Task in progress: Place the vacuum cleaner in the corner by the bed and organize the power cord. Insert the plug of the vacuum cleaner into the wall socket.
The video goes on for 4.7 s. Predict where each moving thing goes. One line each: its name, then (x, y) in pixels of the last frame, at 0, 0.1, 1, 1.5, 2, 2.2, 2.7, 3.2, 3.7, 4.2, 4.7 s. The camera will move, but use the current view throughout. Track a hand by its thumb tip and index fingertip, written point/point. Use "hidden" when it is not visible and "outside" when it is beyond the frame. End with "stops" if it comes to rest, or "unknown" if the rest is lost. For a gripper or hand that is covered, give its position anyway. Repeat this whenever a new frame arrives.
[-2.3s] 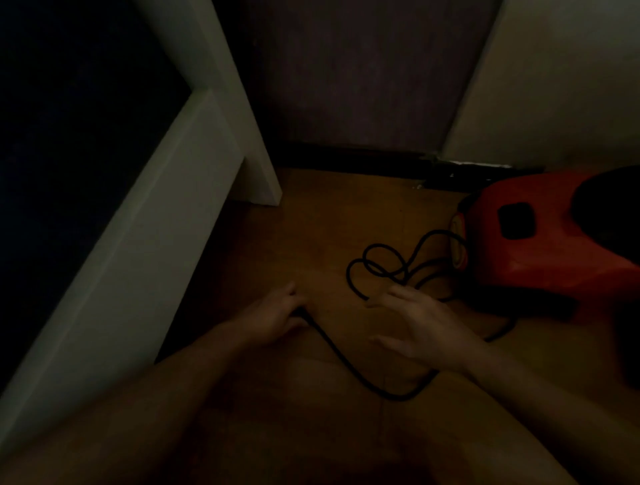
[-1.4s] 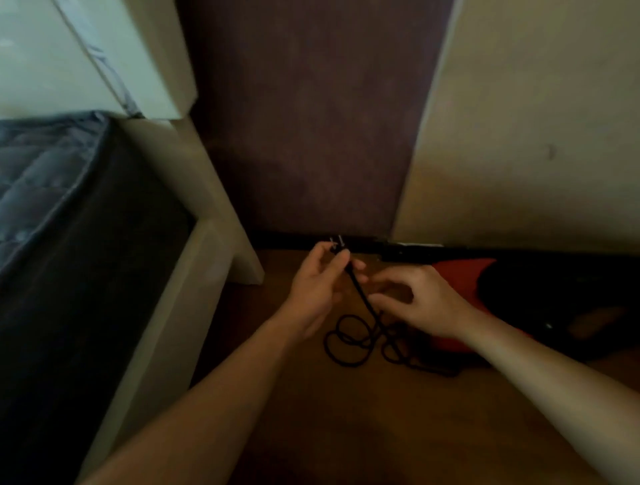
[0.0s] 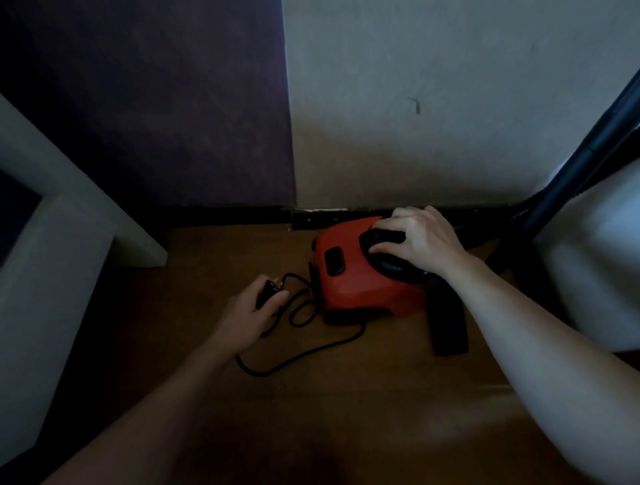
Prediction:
black power plug with cord: (270, 291) (263, 298) (140, 214) (117, 153) (147, 101) (116, 2) outside outside outside outside outside
left hand: (286, 294)/(279, 302) (281, 299)/(273, 306) (163, 215)/(163, 210) (128, 158)/(143, 165) (153, 110)/(177, 117) (124, 17)/(151, 36) outside outside outside outside outside
right hand: (371, 245)/(374, 223) (374, 246)/(376, 224) (368, 244)/(372, 226) (373, 246)/(374, 227) (363, 241)/(367, 227) (336, 168)/(336, 140) outside outside unknown

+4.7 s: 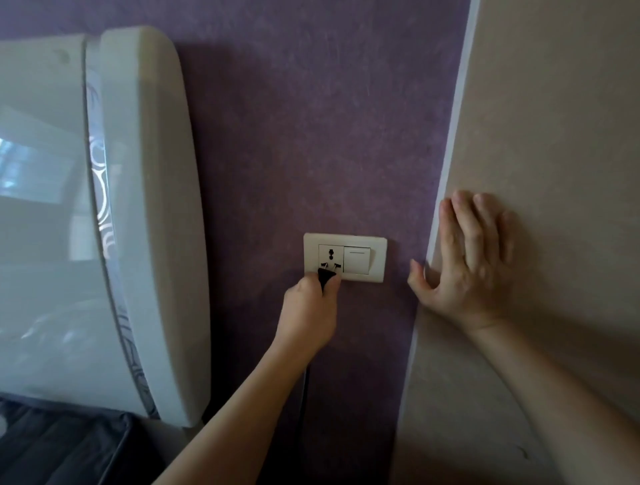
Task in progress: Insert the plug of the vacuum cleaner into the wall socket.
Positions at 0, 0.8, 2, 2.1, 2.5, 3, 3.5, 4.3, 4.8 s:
left hand: (333, 275)/(328, 297) (337, 269)/(322, 286) (339, 264)/(328, 301) (339, 264)/(326, 299) (336, 266)/(327, 302) (355, 215)/(329, 207) outside unknown
right hand: (421, 251)/(454, 200) (415, 255)/(454, 203) (417, 254)/(454, 201) (417, 255)/(454, 202) (420, 255)/(456, 200) (438, 251)/(459, 191) outside unknown

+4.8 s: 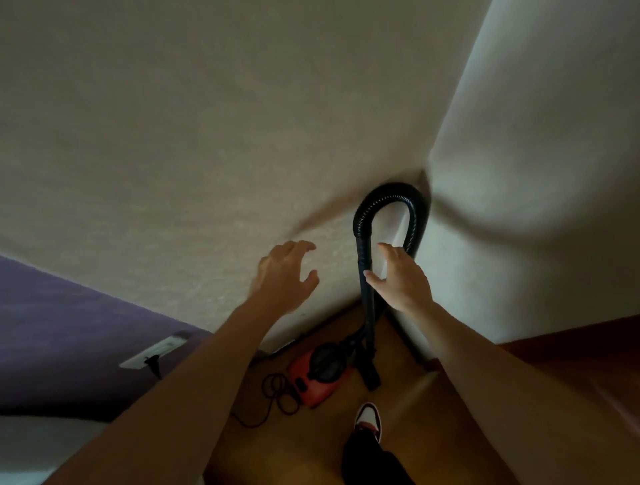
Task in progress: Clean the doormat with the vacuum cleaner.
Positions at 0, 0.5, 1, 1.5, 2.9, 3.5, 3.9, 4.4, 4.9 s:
black vacuum wand with hose and floor nozzle: (368, 300) (368, 294) (372, 331) (373, 413) outside outside outside outside outside
left hand: (317, 271)/(313, 245) (325, 274)/(321, 246) (349, 299)/(366, 259) (362, 360)/(384, 353) outside outside outside outside outside
right hand: (366, 272)/(380, 246) (352, 246)/(363, 244) (359, 293)/(367, 280) (357, 373)/(367, 341) outside outside outside outside outside

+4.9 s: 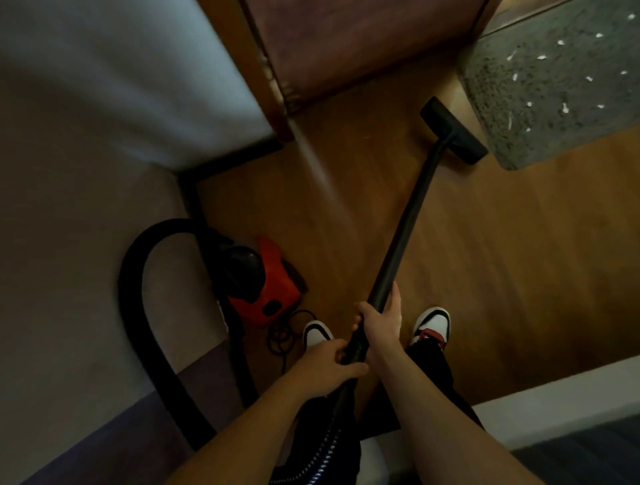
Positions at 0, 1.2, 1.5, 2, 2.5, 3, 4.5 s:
black vacuum wand with hose and floor nozzle: (402, 237) (372, 273) (373, 272) (371, 274) (370, 273) (403, 249) (500, 185)
left hand: (370, 365)/(363, 364) (284, 345)/(274, 313) (287, 342)/(275, 309) (289, 336)/(274, 307) (297, 334)/(273, 307) (353, 304)/(340, 287) (463, 263)/(453, 241)
right hand: (357, 308)/(392, 281) (342, 326)/(367, 303) (342, 328)/(366, 303) (340, 330)/(364, 303) (338, 329)/(363, 304) (359, 320)/(386, 295) (448, 226)/(465, 214)

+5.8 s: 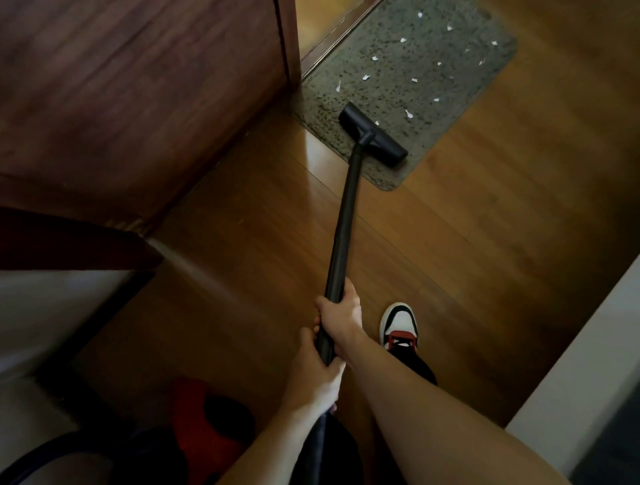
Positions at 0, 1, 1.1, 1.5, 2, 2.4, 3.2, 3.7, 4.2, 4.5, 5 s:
black vacuum wand with hose and floor nozzle: (343, 235) (351, 226) (343, 237) (329, 262) (338, 219) (354, 163) (339, 181) (311, 218) (321, 219) (356, 199) (415, 157)
left hand: (342, 350)/(327, 338) (355, 336)/(339, 325) (346, 349)/(329, 337) (332, 382)/(318, 367) (355, 324)/(338, 315) (379, 257)/(362, 254) (361, 275)/(344, 268) (319, 326)/(303, 316) (310, 330)/(298, 316) (340, 309)/(330, 294) (410, 251)/(394, 244)
right hand: (318, 300)/(332, 279) (327, 287)/(341, 267) (319, 299)/(334, 278) (306, 326)/(322, 298) (322, 280)/(334, 257) (343, 228)/(352, 206) (327, 241)/(338, 221) (292, 282)/(305, 262) (293, 283)/(313, 262) (324, 262)/(342, 245) (384, 220)/(394, 208)

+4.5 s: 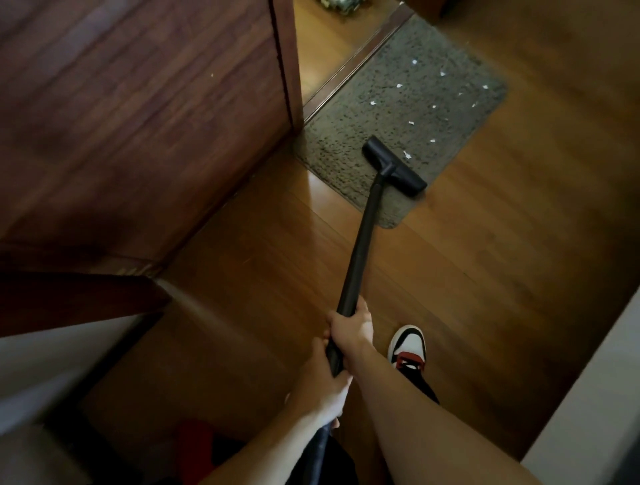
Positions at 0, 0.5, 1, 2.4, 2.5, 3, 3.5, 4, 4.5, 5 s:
black vacuum wand with hose and floor nozzle: (360, 255) (415, 213) (418, 215) (340, 238) (354, 229) (404, 174) (401, 172) (349, 222) (344, 226) (349, 206)
left hand: (348, 368)/(338, 352) (414, 308)/(398, 300) (417, 312)/(403, 302) (335, 340)/(321, 330) (345, 327)/(332, 317) (400, 262)/(389, 255) (397, 257)/(387, 253) (341, 324)/(330, 313) (338, 340)/(325, 326) (355, 311)/(345, 304)
right hand: (330, 315)/(347, 295) (387, 272)/(396, 258) (391, 274)/(403, 260) (315, 299)/(333, 277) (326, 289)/(343, 269) (377, 232)/(389, 220) (373, 230)/(385, 218) (320, 285)/(338, 269) (311, 300)/(326, 276) (329, 277)/(344, 253)

